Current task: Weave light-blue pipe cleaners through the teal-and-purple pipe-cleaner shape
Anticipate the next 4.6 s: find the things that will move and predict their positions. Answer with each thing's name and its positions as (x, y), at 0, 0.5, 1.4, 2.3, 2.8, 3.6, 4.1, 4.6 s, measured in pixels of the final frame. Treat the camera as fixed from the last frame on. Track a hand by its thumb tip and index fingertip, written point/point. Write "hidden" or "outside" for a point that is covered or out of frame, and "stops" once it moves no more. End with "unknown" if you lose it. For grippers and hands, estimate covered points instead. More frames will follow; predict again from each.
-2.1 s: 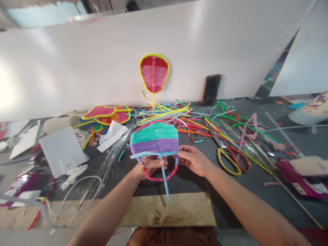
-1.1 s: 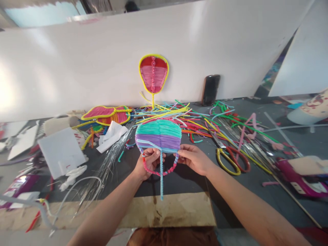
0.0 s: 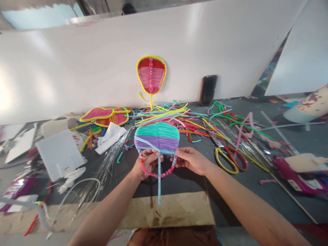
teal-and-purple pipe-cleaner fan shape: (157, 143) (157, 143) (173, 153) (170, 151) (170, 151) (176, 157) stops
light-blue pipe cleaner: (150, 144) (151, 146) (157, 149) (155, 149) (155, 150) (164, 161) stops
left hand: (160, 153)/(157, 153) (160, 153)/(158, 154) (160, 164)/(163, 159) (159, 156)/(160, 155) (157, 155)/(150, 142) (160, 154)/(162, 149) (164, 160)/(162, 150) (164, 158)/(162, 150)
right hand: (176, 150)/(173, 156) (175, 152)/(173, 156) (195, 133)/(180, 141) (181, 149)/(177, 144) (182, 148)/(178, 145) stops

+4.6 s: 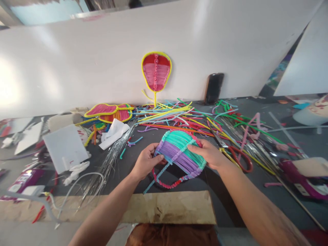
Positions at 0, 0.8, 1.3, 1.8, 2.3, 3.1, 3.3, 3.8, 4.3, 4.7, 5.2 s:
teal-and-purple pipe-cleaner fan shape: (178, 154) (176, 156) (174, 154) (164, 141) (162, 140) (173, 146) (172, 147) (168, 144) stops
light-blue pipe cleaner: (166, 159) (166, 161) (169, 160) (167, 149) (169, 146) (168, 155) (167, 155) (168, 152) (169, 150) (168, 155) (169, 152)
left hand: (166, 155)/(165, 147) (167, 158)/(166, 151) (167, 159)/(165, 153) (160, 149)/(158, 147) (157, 147)/(156, 145) (168, 155)/(164, 149) (168, 155)/(164, 149) (164, 152)/(161, 149) (165, 153)/(163, 148) (167, 154)/(165, 148) (165, 153)/(163, 148)
right hand: (187, 146)/(183, 143) (186, 148)/(181, 142) (187, 143)/(185, 132) (182, 149)/(178, 151) (194, 137)/(189, 134) (175, 155)/(172, 156) (175, 157)/(170, 156) (179, 150)/(179, 148) (178, 152)/(175, 148) (172, 156)/(171, 156) (178, 154)/(174, 150)

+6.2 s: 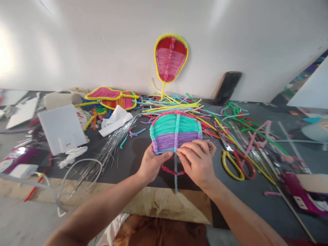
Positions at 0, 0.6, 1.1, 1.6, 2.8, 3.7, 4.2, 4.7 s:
teal-and-purple pipe-cleaner fan shape: (176, 141) (173, 137) (160, 126) (178, 143) (187, 145) (187, 144) (187, 145) (189, 148)
light-blue pipe cleaner: (173, 150) (178, 146) (174, 135) (177, 152) (177, 155) (174, 153) (174, 153) (175, 157)
left hand: (173, 152)/(168, 143) (169, 147)/(166, 142) (159, 139)/(156, 139) (174, 152)/(171, 148) (168, 150)/(169, 148) (169, 152)/(170, 146) (169, 149)/(168, 149) (171, 153)/(170, 153)
right hand: (178, 151)/(179, 151) (186, 146)/(187, 132) (190, 146)/(187, 150) (176, 153)/(177, 159) (181, 153)/(179, 155) (183, 152)/(179, 154) (182, 152)/(179, 157) (182, 151)/(178, 146)

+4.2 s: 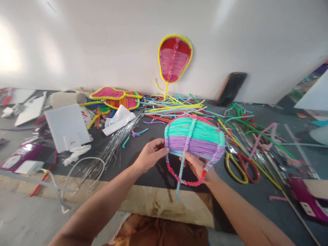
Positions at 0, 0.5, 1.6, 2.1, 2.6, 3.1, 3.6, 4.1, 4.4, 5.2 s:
teal-and-purple pipe-cleaner fan shape: (190, 146) (192, 149) (194, 149) (194, 150) (194, 149) (194, 150) (192, 150) (188, 150) (185, 150) (174, 138)
light-blue pipe cleaner: (176, 154) (178, 157) (178, 157) (178, 155) (178, 156) (178, 155) (177, 158) (179, 158) (180, 159) (179, 146)
left hand: (171, 149)/(170, 149) (174, 153)/(173, 153) (170, 153)/(170, 155) (172, 155)/(165, 145) (174, 155)/(168, 145) (173, 155)/(174, 156) (172, 156)/(173, 159) (177, 156)/(178, 154) (178, 157)/(177, 155) (171, 146)/(166, 142)
right hand: (185, 153)/(181, 158) (185, 152)/(181, 147) unknown

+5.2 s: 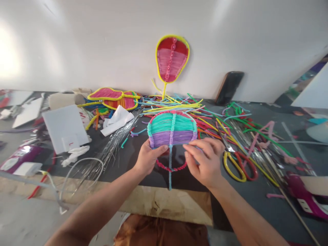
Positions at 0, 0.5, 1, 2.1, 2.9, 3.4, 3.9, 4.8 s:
teal-and-purple pipe-cleaner fan shape: (172, 138) (174, 140) (169, 134) (180, 146) (181, 147) (181, 148) (186, 143) (177, 135)
light-blue pipe cleaner: (177, 146) (173, 149) (177, 143) (179, 155) (179, 157) (179, 158) (175, 151) (168, 140)
left hand: (169, 145)/(163, 141) (171, 149)/(167, 141) (166, 145)/(162, 144) (175, 154)/(172, 145) (175, 157)/(173, 149) (176, 159)/(172, 150) (173, 160)/(177, 156) (169, 149)/(169, 144)
right hand: (188, 151)/(185, 146) (178, 154)/(173, 151) (200, 139)/(200, 135) (177, 155)/(179, 161) (177, 157)/(181, 172) (175, 158)/(181, 172) (182, 151)/(185, 160) unknown

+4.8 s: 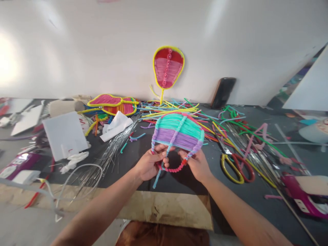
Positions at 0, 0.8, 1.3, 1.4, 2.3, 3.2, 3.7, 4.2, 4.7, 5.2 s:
teal-and-purple pipe-cleaner fan shape: (175, 139) (166, 132) (165, 131) (166, 131) (168, 132) (168, 131) (167, 131) (170, 133) (171, 133) (174, 135)
light-blue pipe cleaner: (167, 144) (170, 141) (176, 143) (177, 143) (185, 143) (185, 142) (185, 141) (187, 144) (187, 146) (183, 148)
left hand: (168, 153)/(168, 148) (162, 146)/(159, 142) (161, 144)/(159, 141) (161, 145)/(159, 141) (163, 148)/(162, 143) (164, 148)/(162, 143) (164, 148)/(161, 143) (166, 150)/(163, 144) (166, 150)/(164, 145) (168, 152)/(167, 147)

